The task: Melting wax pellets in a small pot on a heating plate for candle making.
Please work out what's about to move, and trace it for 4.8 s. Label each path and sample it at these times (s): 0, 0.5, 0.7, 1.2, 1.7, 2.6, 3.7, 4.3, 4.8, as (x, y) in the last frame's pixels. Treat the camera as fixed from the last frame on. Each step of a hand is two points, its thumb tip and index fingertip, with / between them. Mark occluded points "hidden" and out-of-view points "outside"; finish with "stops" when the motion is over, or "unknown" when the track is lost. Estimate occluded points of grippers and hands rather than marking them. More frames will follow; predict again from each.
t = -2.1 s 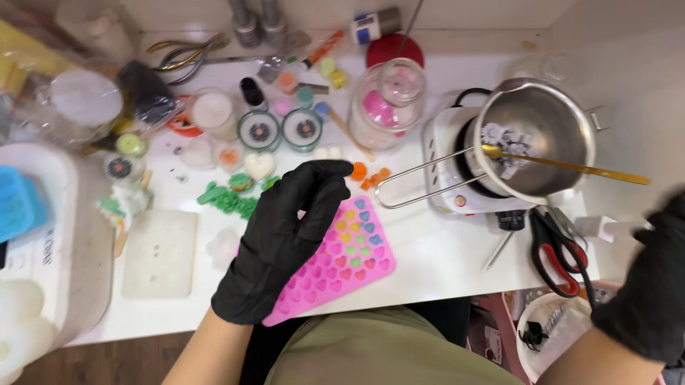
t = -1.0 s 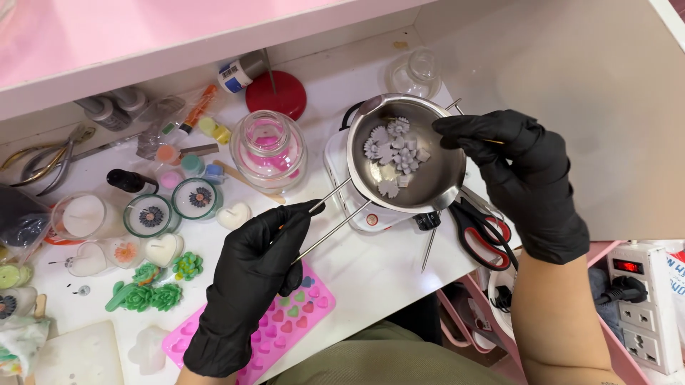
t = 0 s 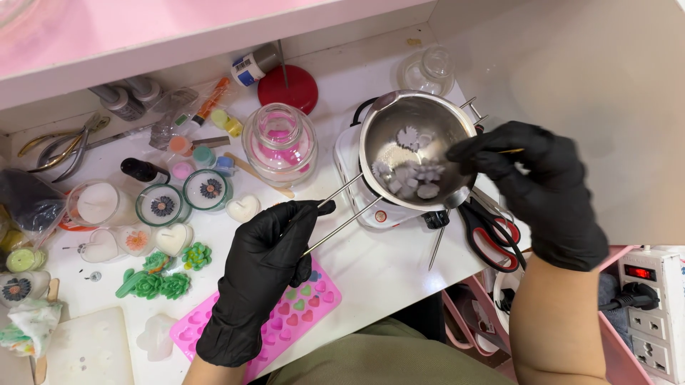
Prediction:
long gold spoon: (471, 158) (471, 145) (453, 160) (443, 157) (453, 171) (444, 172) (466, 148) (485, 180) (461, 173)
left hand: (310, 217)/(327, 209) (312, 210)/(330, 206) (317, 223)/(324, 199) (341, 246)/(333, 191) (347, 244)/(335, 190) (348, 241)/(338, 188) stops
right hand: (474, 163)/(470, 154) (488, 139)/(496, 128) (456, 170)/(453, 154) (463, 165)/(458, 162) (459, 178)/(460, 171) (457, 178)/(451, 168) (479, 151)/(476, 150) (486, 173)/(485, 171) (463, 187)/(465, 169)

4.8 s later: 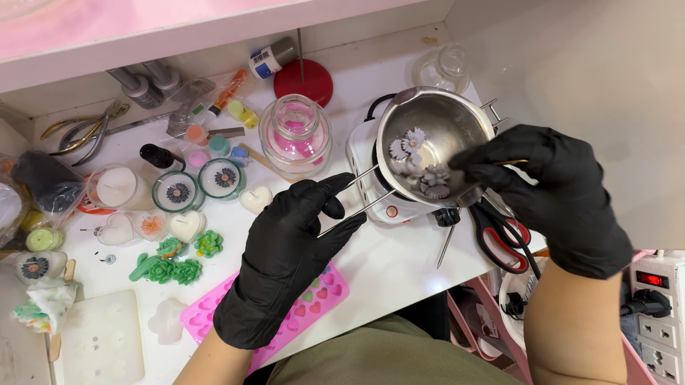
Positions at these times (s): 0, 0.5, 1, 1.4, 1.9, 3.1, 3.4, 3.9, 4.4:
long gold spoon: (473, 166) (524, 158) (472, 141) (474, 162) (492, 131) (480, 146) (506, 159) stops
right hand: (476, 179)/(478, 161) (559, 155)/(554, 142) (485, 147)/(476, 135) (482, 174)/(474, 157) (499, 138)/(495, 128) (484, 153)/(481, 139) (509, 153)/(508, 153) (504, 157)/(507, 157) (510, 148)/(507, 148)

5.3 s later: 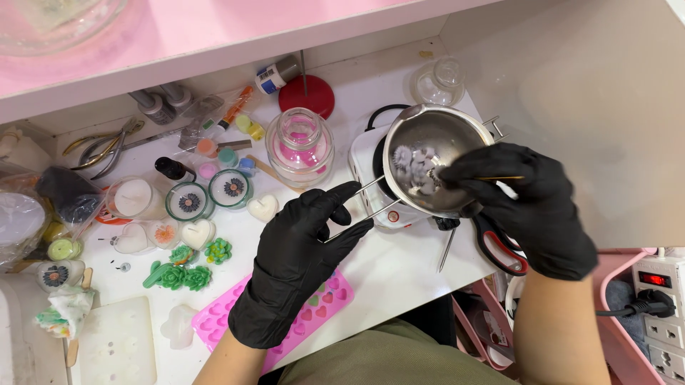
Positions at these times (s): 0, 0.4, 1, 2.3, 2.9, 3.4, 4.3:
long gold spoon: (471, 178) (494, 179) (511, 172) (483, 176) (491, 163) (478, 174) (492, 168)
right hand: (462, 198)/(460, 178) (500, 172)/(496, 164) (508, 166)/(508, 164) (487, 183)/(481, 172) (493, 161)/(487, 157) (474, 183)/(473, 173) (487, 163)/(484, 164)

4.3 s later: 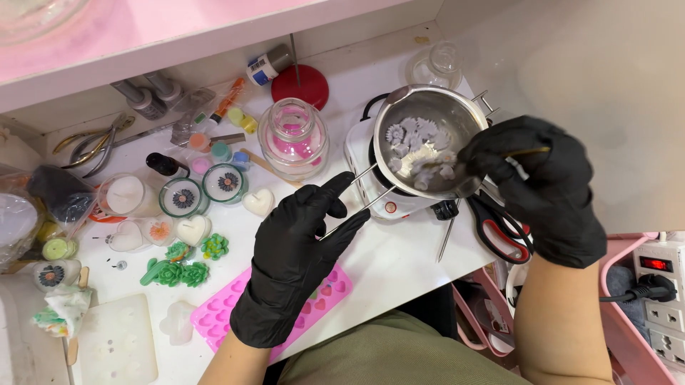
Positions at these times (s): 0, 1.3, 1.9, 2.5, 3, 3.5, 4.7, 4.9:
long gold spoon: (487, 159) (488, 137) (486, 151) (480, 132) (454, 152) (448, 142) (502, 121) (506, 127)
left hand: (360, 223)/(349, 173) (360, 229)/(350, 178) (363, 229)/(352, 180) (363, 224)/(351, 180) (362, 222)/(352, 183) (352, 205)/(338, 167) (347, 220)/(329, 167) (265, 217)/(252, 188)
right hand: (482, 155)/(478, 155) (483, 135)/(480, 136) (469, 156)/(469, 143) (458, 138)/(458, 125) (447, 165)/(440, 148) (440, 153)/(431, 139) (522, 108)/(514, 112) (511, 124)/(514, 115)

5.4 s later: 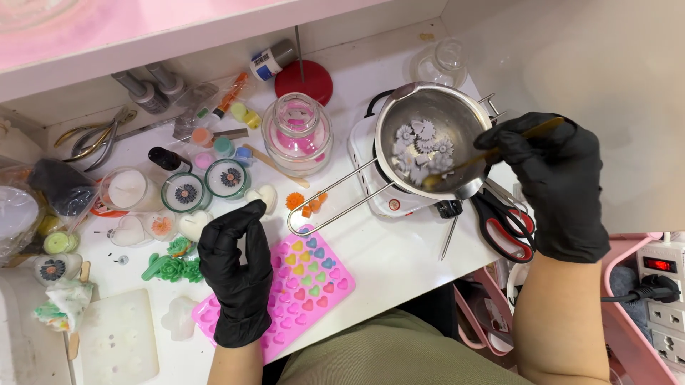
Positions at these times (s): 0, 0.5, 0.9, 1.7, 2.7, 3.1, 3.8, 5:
long gold spoon: (492, 152) (501, 118) (489, 126) (498, 154) (461, 137) stops
long metal rod tool with black and red handle: (448, 238) (448, 238) (448, 238) (448, 238) (448, 238) (448, 238) (448, 238) (463, 277)
left hand: (254, 223)/(255, 209) (262, 222)/(265, 209) (264, 220)/(267, 208) (270, 223)/(270, 210) (277, 224)/(271, 207) (316, 173)/(258, 102) (258, 178)/(227, 136) (301, 350)/(306, 339)
right hand: (505, 137)/(504, 140) (496, 116)/(495, 108) (496, 122)/(498, 120) (501, 141)/(503, 138) (529, 205)/(522, 218) (389, 287)/(375, 275) (451, 239)/(463, 242) (407, 301)/(406, 290)

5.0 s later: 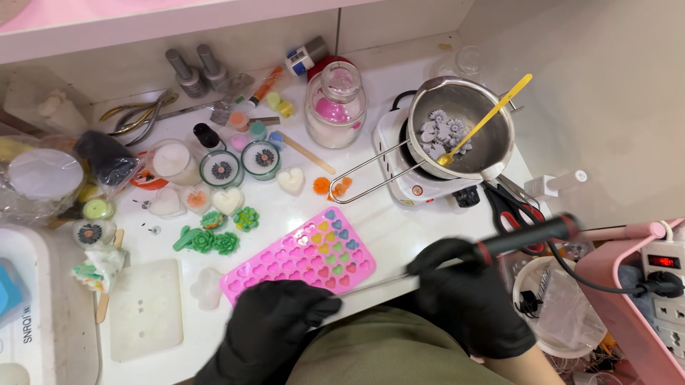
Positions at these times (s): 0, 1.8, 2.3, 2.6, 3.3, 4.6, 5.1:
long metal rod tool with black and red handle: (482, 251) (609, 229) (487, 204) (494, 214) (467, 228) stops
crumpled stained tissue: (100, 266) (405, 255) (394, 228) (398, 231) (384, 229) stops
left hand: (323, 314)/(329, 302) (402, 283)/(397, 258) (392, 233)/(385, 223) (396, 237)/(386, 221) (365, 261)/(357, 238) (189, 307)/(132, 293) (211, 291)/(198, 285)
right hand: (425, 277)/(424, 269) (598, 292)/(610, 285) (484, 205)/(498, 178) (493, 213)/(492, 186) (414, 261)/(392, 247) (326, 309)/(294, 261) (326, 290)/(300, 273)

